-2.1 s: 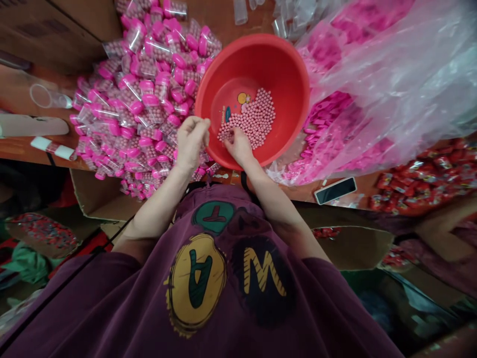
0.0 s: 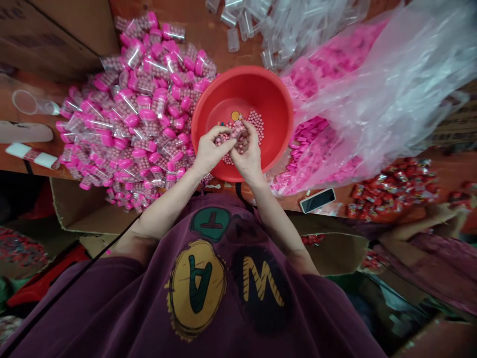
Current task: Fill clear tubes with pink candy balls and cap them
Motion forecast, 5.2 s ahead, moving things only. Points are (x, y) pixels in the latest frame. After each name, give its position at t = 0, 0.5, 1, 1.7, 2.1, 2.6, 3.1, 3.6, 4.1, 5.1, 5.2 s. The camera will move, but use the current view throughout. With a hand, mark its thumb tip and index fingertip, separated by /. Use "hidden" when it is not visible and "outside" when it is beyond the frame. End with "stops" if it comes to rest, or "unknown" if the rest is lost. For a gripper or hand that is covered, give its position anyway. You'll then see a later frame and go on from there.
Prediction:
clear plastic tube: (238, 132) (248, 148) (247, 145) (274, 146) (264, 151) (257, 157) (249, 155) (253, 167) (249, 166) hidden hidden
pink cap: hidden hidden hidden hidden (276, 140) (268, 143) (257, 144) (264, 161) (264, 153) hidden hidden
left hand: (238, 139)/(232, 132) (245, 146)/(245, 142) (250, 148)/(245, 137) (286, 149)/(278, 146) (279, 154)/(273, 152) (266, 153)/(264, 158) (264, 152)/(262, 156) (267, 173)/(261, 173) (266, 154)/(257, 166) unknown
right hand: (227, 140)/(238, 117) (246, 154)/(244, 144) (253, 153)/(251, 151) (297, 140)/(294, 140) (285, 150)/(280, 146) (275, 154)/(272, 149) (262, 156)/(257, 151) (287, 139)/(257, 144) (242, 175)/(256, 145) (245, 158)/(241, 153) (249, 157)/(246, 152)

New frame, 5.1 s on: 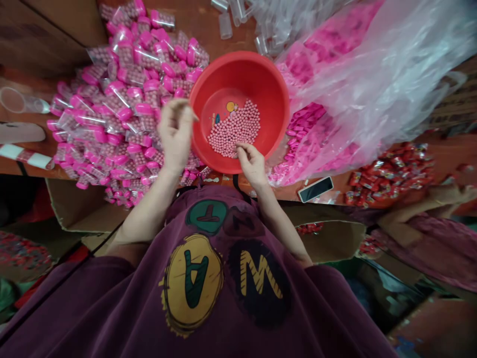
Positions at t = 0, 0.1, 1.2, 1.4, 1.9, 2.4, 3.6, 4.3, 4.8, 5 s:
clear plastic tube: hidden (217, 135) (260, 146) (248, 152) (256, 154) (265, 138) (258, 148) (235, 152) (215, 103) (166, 63)
pink cap: hidden hidden (273, 145) (259, 151) (269, 149) (299, 132) (271, 142) (239, 144) (218, 93) (171, 51)
right hand: (241, 148)/(237, 143) (245, 147)/(242, 143) (296, 148)/(288, 145) (267, 154)/(262, 148) (268, 156)/(267, 144) (301, 140)/(298, 125) (287, 140)/(273, 127) (234, 158)/(236, 145) (213, 111)/(213, 94) (196, 77)/(192, 38)

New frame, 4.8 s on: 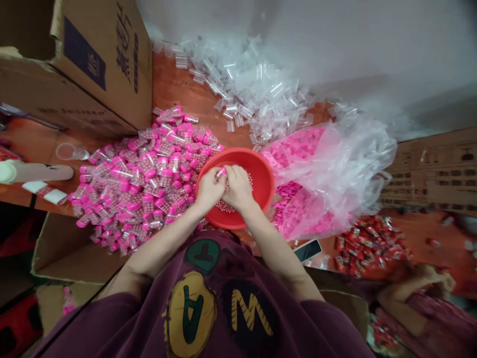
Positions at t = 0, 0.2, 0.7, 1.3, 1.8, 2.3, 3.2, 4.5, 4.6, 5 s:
clear plastic tube: (219, 177) (192, 153) hidden hidden hidden hidden hidden hidden hidden hidden
pink cap: (222, 171) (196, 148) hidden hidden hidden hidden hidden hidden hidden hidden
clear plastic tube: hidden hidden hidden (263, 145) (259, 136) (261, 153) (235, 205) hidden hidden (232, 190)
clear plastic tube: hidden hidden hidden (242, 120) (246, 137) (232, 160) (221, 209) (194, 205) (192, 204) (220, 190)
right hand: (217, 182)/(218, 171) (209, 163)/(210, 143) (257, 155)/(253, 150) (259, 147)/(259, 148) (255, 132)/(252, 135) (258, 156)/(252, 150) (229, 209)/(233, 196) (223, 194)/(217, 191) (216, 200)/(210, 193) (225, 195)/(233, 183)

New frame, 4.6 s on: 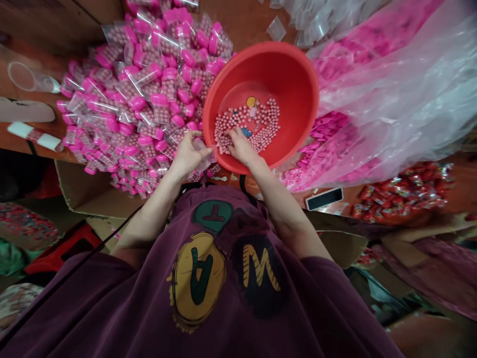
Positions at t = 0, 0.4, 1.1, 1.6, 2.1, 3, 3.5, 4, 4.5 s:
clear plastic tube: hidden (253, 128) (264, 138) (263, 139) (248, 139) (239, 138) (263, 139) (255, 154) (243, 151)
clear plastic tube: (203, 148) (238, 129) (248, 139) (239, 140) (217, 153) (223, 145) hidden hidden hidden
left hand: (211, 149)/(201, 134) (236, 136)/(242, 125) (260, 136)/(263, 133) (246, 127)/(244, 136) (223, 141)/(217, 147) (235, 147)/(228, 139) (258, 147)/(262, 137) (253, 165)/(262, 154) (242, 158)/(247, 147)
right hand: (231, 144)/(224, 136) (244, 136)/(256, 118) (270, 143)/(265, 133) (266, 137)/(261, 135) (244, 140)/(248, 131) (246, 140)/(241, 134) (275, 141)/(267, 131) (255, 166)/(259, 152) (244, 161)/(250, 148)

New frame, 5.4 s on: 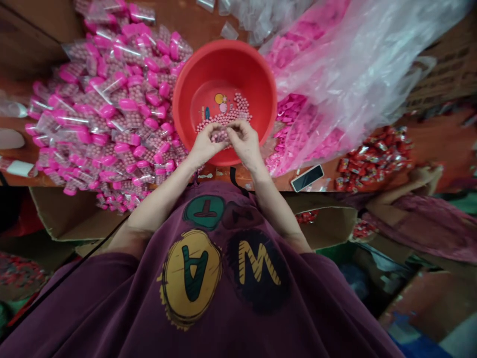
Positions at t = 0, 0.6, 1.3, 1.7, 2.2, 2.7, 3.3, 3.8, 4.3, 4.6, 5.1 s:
clear plastic tube: (221, 135) (231, 138) (242, 131) (231, 134) (232, 134) (233, 138) (230, 140) stops
pink cap: hidden hidden (258, 122) (242, 127) (242, 126) (242, 129) (245, 138) (238, 135) stops
left hand: (231, 143)/(225, 129) (247, 145)/(241, 133) (254, 141)/(253, 128) (250, 138)/(245, 136) (245, 136)/(239, 139) (243, 137)/(239, 143) (240, 144)/(238, 145) (242, 144)/(236, 146) (247, 139)/(236, 146) (242, 133)/(236, 143) (243, 138)/(237, 142)
right hand: (225, 124)/(225, 127) (290, 131)/(287, 130) (270, 127)/(266, 114) (248, 131)/(242, 124) (246, 128)/(239, 122) (246, 135)/(237, 130) (249, 142)/(241, 134) (243, 139)/(234, 132) (245, 138)/(237, 132) (246, 137)/(236, 127) (244, 138)/(234, 132)

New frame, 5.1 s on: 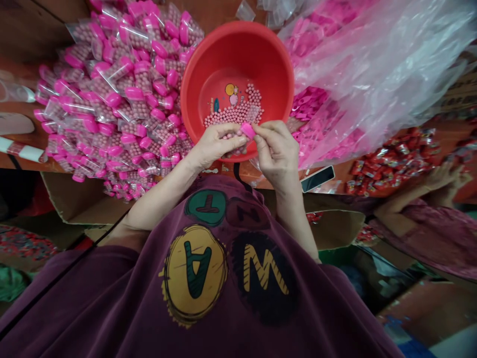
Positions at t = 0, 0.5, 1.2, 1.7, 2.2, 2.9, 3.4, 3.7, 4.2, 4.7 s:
clear plastic tube: (238, 138) (236, 139) (237, 139) (235, 137) (120, 80) hidden hidden hidden hidden hidden
clear plastic tube: hidden hidden hidden hidden hidden (209, 128) (247, 144) (256, 149) (259, 139) (257, 127)
pink cap: (247, 130) (246, 133) (247, 131) (243, 132) (106, 73) hidden hidden hidden hidden hidden
pink cap: hidden hidden hidden hidden hidden hidden hidden (303, 143) (283, 139) (282, 124)
left hand: (254, 137)/(247, 141) (249, 140)/(245, 142) (248, 140)/(242, 145) (241, 138)/(239, 142) unknown
right hand: (255, 138)/(244, 130) (254, 143)/(250, 128) (226, 156)/(246, 119) (226, 147)/(235, 123) (246, 126)/(243, 116) (285, 136)/(280, 129) (290, 137)/(285, 135) (312, 137)/(304, 133) (294, 142)/(293, 123) (289, 133)/(283, 122)

